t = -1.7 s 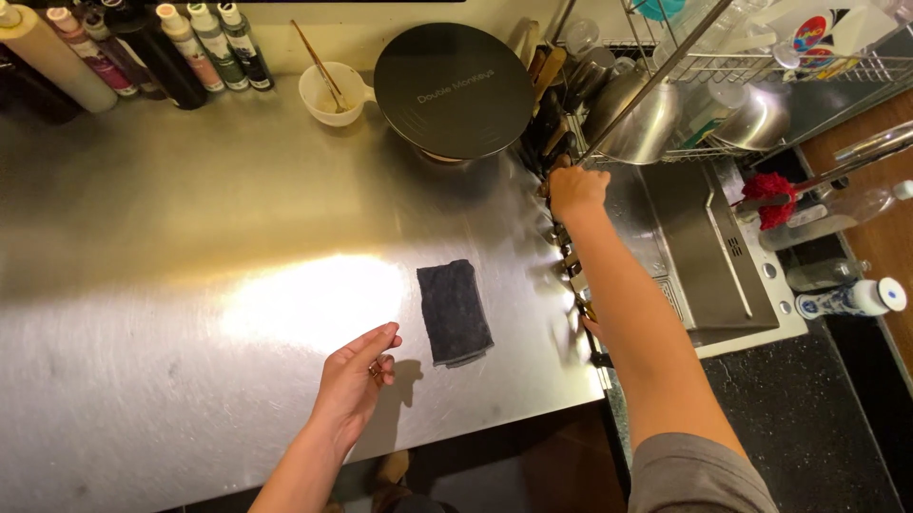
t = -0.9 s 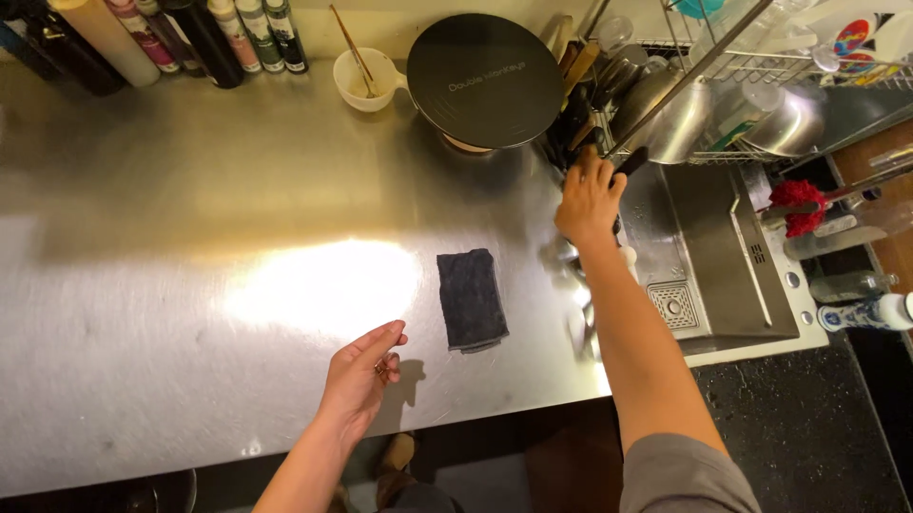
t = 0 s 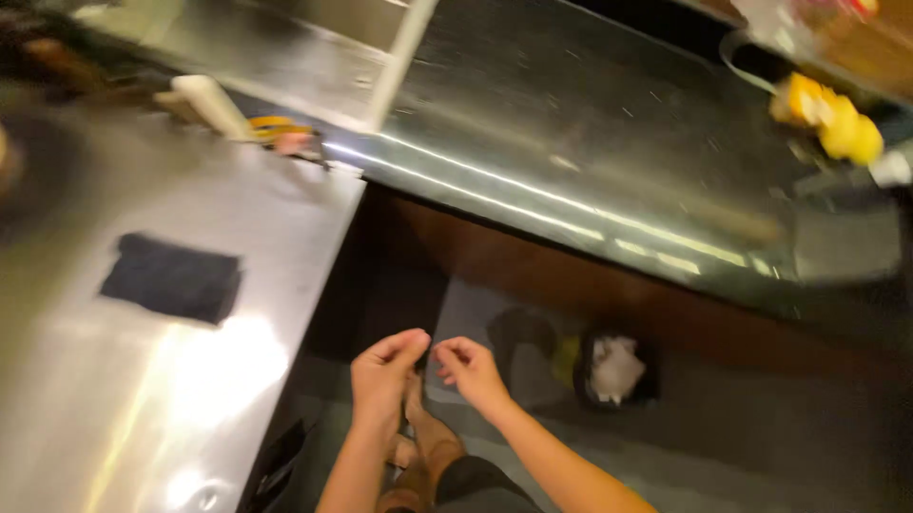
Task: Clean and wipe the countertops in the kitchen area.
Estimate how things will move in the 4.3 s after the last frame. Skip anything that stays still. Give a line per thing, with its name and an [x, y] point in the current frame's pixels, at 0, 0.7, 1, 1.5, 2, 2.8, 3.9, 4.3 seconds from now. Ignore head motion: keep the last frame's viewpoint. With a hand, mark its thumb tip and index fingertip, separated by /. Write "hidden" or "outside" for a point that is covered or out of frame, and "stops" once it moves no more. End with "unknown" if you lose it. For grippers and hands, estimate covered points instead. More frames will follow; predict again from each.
dark grey cleaning cloth: [173, 278] hidden hidden hidden [194, 262] [451, 177] [431, 154] [449, 148]
left hand: [421, 341]/[420, 334] [700, 422]/[695, 416] [713, 463]/[700, 433] [454, 295]/[439, 273] [260, 289]/[252, 265] [452, 165]/[450, 159] [325, 123]/[328, 122] [400, 94]/[392, 89]
right hand: [442, 351]/[436, 351] [718, 473]/[710, 469] [715, 472]/[708, 470] [546, 331]/[538, 330] [396, 275]/[388, 278] [462, 171]/[458, 168] [535, 111]/[524, 121] [507, 116]/[494, 125]

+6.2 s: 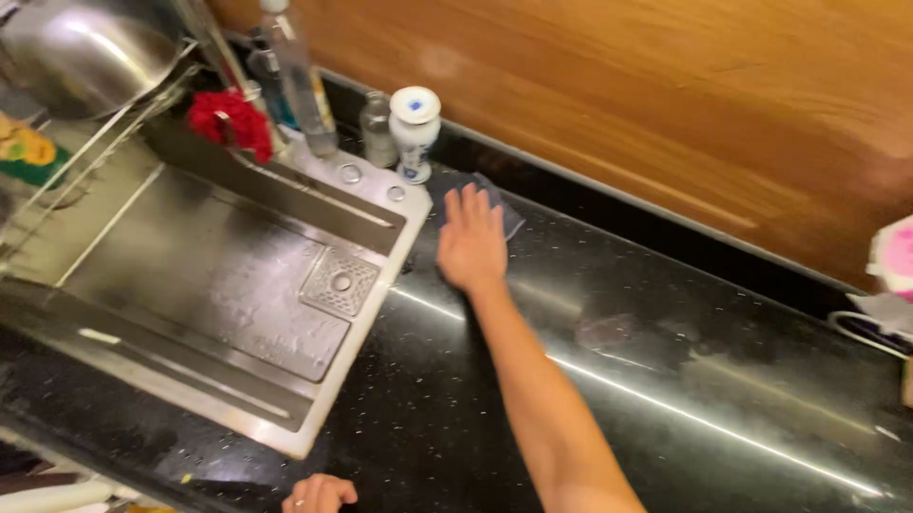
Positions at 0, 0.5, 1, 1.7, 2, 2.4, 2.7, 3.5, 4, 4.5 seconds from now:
dark grey cleaning cloth: [478, 209] [525, 244] [483, 211] [606, 258] [474, 238] [709, 288] [487, 214] [597, 213] [615, 200] [592, 207]
right hand: [443, 235]/[449, 199] [494, 258]/[512, 222] [456, 230]/[462, 193] [577, 269]/[598, 239] [461, 263]/[464, 225] [665, 287]/[688, 262] [463, 234]/[471, 199] [584, 186]/[621, 211] [626, 197]/[621, 200] [530, 168]/[530, 171]

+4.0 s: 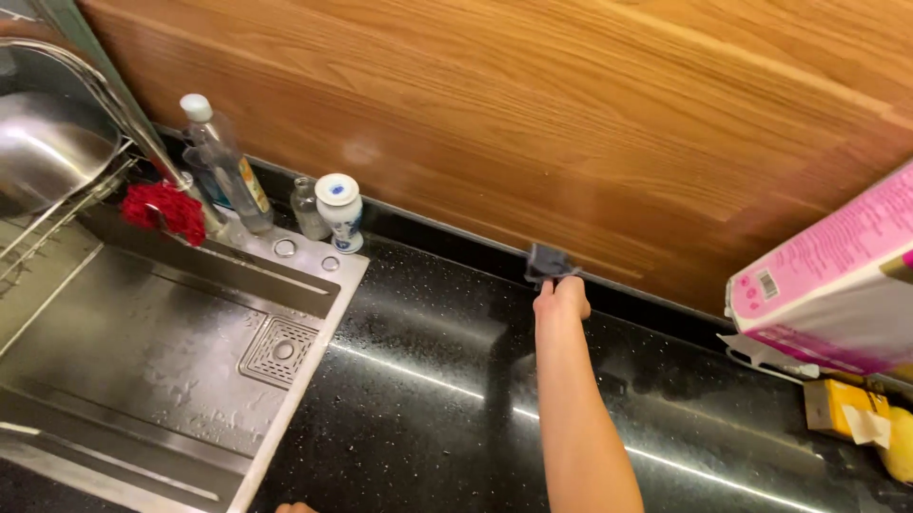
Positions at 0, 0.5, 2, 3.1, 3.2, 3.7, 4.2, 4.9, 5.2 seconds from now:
dark grey cleaning cloth: [551, 266] [532, 273] [575, 309] [646, 314] [613, 304] [822, 393] [762, 365] [728, 365] [682, 356]
right hand: [560, 265]/[557, 266] [468, 236]/[470, 238] [603, 338]/[569, 309] [666, 339]/[646, 318] [633, 329]/[615, 307] [790, 396]/[823, 371] [742, 376]/[768, 357] [705, 367]/[753, 341] [681, 380]/[692, 346]

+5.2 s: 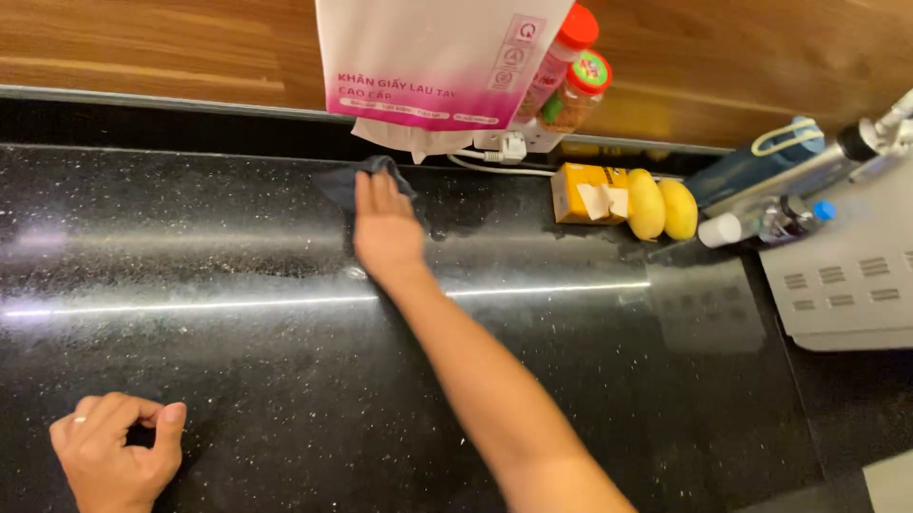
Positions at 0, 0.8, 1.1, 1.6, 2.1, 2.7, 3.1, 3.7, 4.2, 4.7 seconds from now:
dark grey cleaning cloth: [365, 190] [520, 217] [490, 210] [232, 296] [244, 324] [323, 283] [342, 278] [335, 289] [294, 417] [99, 327]
left hand: [176, 404]/[155, 430] [171, 414]/[150, 427] [164, 416]/[138, 435] [141, 417]/[137, 441] outside outside outside [11, 499]/[33, 484] [80, 484]/[92, 479] outside
right hand: [371, 215]/[373, 176] [489, 203]/[514, 179] [468, 213]/[471, 185] [190, 321]/[173, 277] [224, 337]/[234, 288] [296, 294]/[312, 252] [310, 289]/[329, 250] [311, 309]/[327, 270] [280, 448]/[273, 400] [61, 373]/[37, 320]

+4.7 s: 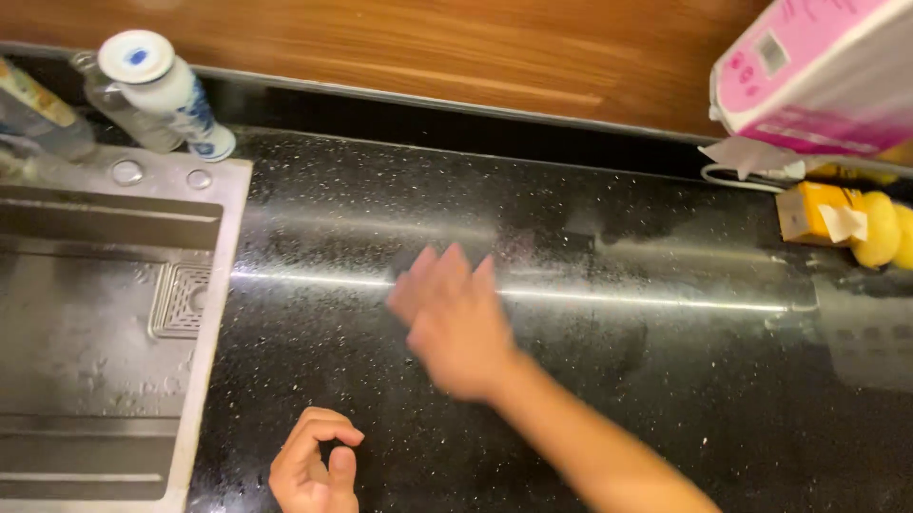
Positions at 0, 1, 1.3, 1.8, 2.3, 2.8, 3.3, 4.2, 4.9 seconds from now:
dark grey cleaning cloth: [445, 296] [201, 496] [356, 377] outside outside outside [827, 446] outside [863, 491]
left hand: [354, 441]/[354, 437] outside outside outside outside outside [473, 479]/[468, 471] [696, 372]/[691, 382] [816, 417]/[806, 416]
right hand: [418, 333]/[400, 286] outside [326, 407]/[308, 372] outside outside/[714, 466] outside/[308, 509] [796, 428]/[812, 394] outside [833, 500]/[822, 458]

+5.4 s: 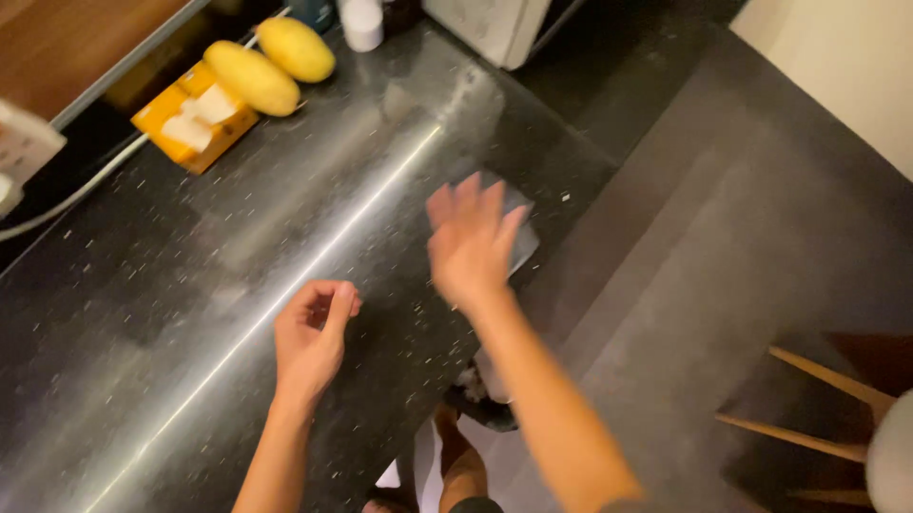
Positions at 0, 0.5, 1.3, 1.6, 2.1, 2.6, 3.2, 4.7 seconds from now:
dark grey cleaning cloth: [482, 225] [576, 151] [509, 195] [517, 189] [517, 207] [512, 220] [519, 176] [393, 39]
long yellow mango: [253, 78] [253, 78] [253, 78] [253, 78] [253, 78] [253, 78] [253, 78] [268, 63]
shorter yellow mango: [295, 48] [295, 48] [295, 48] [295, 48] [295, 48] [295, 48] [295, 48] [321, 96]
left hand: [348, 288]/[352, 293] [387, 201]/[390, 210] [632, 153]/[615, 115] [621, 153]/[613, 157] [611, 268]/[606, 262] [535, 400]/[524, 399] [520, 379]/[531, 364] [351, 88]/[296, 33]
right hand: [436, 234]/[440, 193] [544, 166]/[561, 125] [489, 225]/[474, 181] [496, 224]/[481, 179] [486, 236]/[482, 189] [475, 258]/[468, 210] [470, 198]/[470, 156] [376, 65]/[348, 23]

